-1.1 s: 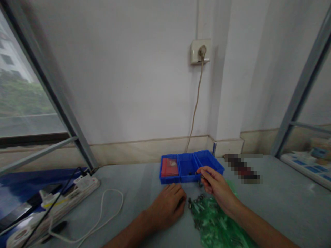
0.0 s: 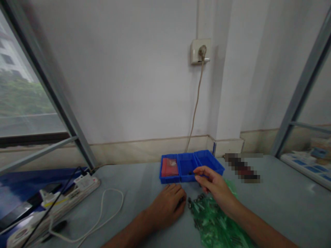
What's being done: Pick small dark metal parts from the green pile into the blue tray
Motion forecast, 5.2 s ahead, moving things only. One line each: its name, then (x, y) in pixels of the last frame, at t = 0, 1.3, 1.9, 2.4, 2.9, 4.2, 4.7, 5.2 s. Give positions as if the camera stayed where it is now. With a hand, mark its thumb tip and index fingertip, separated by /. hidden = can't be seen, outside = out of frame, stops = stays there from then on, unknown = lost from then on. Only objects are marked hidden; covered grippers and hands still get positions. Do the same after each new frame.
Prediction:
right hand: (196, 176)/(195, 173) (194, 180)/(196, 178) (198, 172)/(195, 174) (197, 174)/(195, 172) (196, 180)/(196, 175) (196, 184)/(192, 182) (194, 195)/(195, 197) (194, 194)/(195, 197)

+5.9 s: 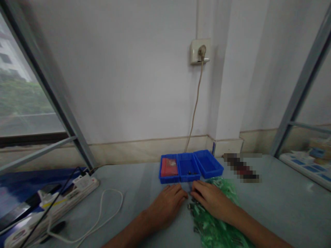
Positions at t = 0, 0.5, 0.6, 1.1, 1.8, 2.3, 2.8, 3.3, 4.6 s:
small dark metal part: hidden hidden hidden hidden hidden hidden (194, 179) (199, 171) (202, 168)
small dark metal part: hidden hidden hidden hidden hidden hidden (198, 200) (197, 199) (184, 200)
left hand: (184, 199)/(188, 201) (185, 199)/(187, 202) (185, 199)/(187, 202) (186, 203)/(186, 203) (184, 201)/(187, 202) (185, 201)/(189, 201) (185, 203)/(193, 199) (186, 204)/(198, 197) (186, 205)/(188, 203)
right hand: (193, 193)/(194, 196) (193, 193)/(194, 195) (193, 192)/(194, 195) (194, 193)/(195, 194) (194, 190)/(194, 193) (194, 186)/(194, 189) (194, 179)/(196, 183) (199, 171)/(201, 177) (202, 168)/(202, 168)

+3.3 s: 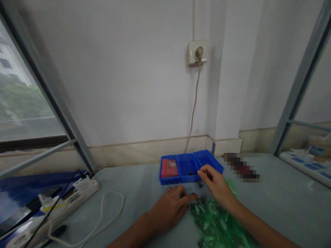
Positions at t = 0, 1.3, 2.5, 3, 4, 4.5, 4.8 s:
small dark metal part: (198, 200) (185, 201) (184, 199) hidden hidden hidden hidden
left hand: (187, 205)/(199, 197) (187, 205)/(189, 204) stops
right hand: (199, 171)/(201, 177) (202, 168)/(202, 168) (203, 165)/(204, 172) (203, 167)/(203, 170) (200, 171)/(201, 168) (200, 169)/(200, 170) (201, 168)/(200, 170)

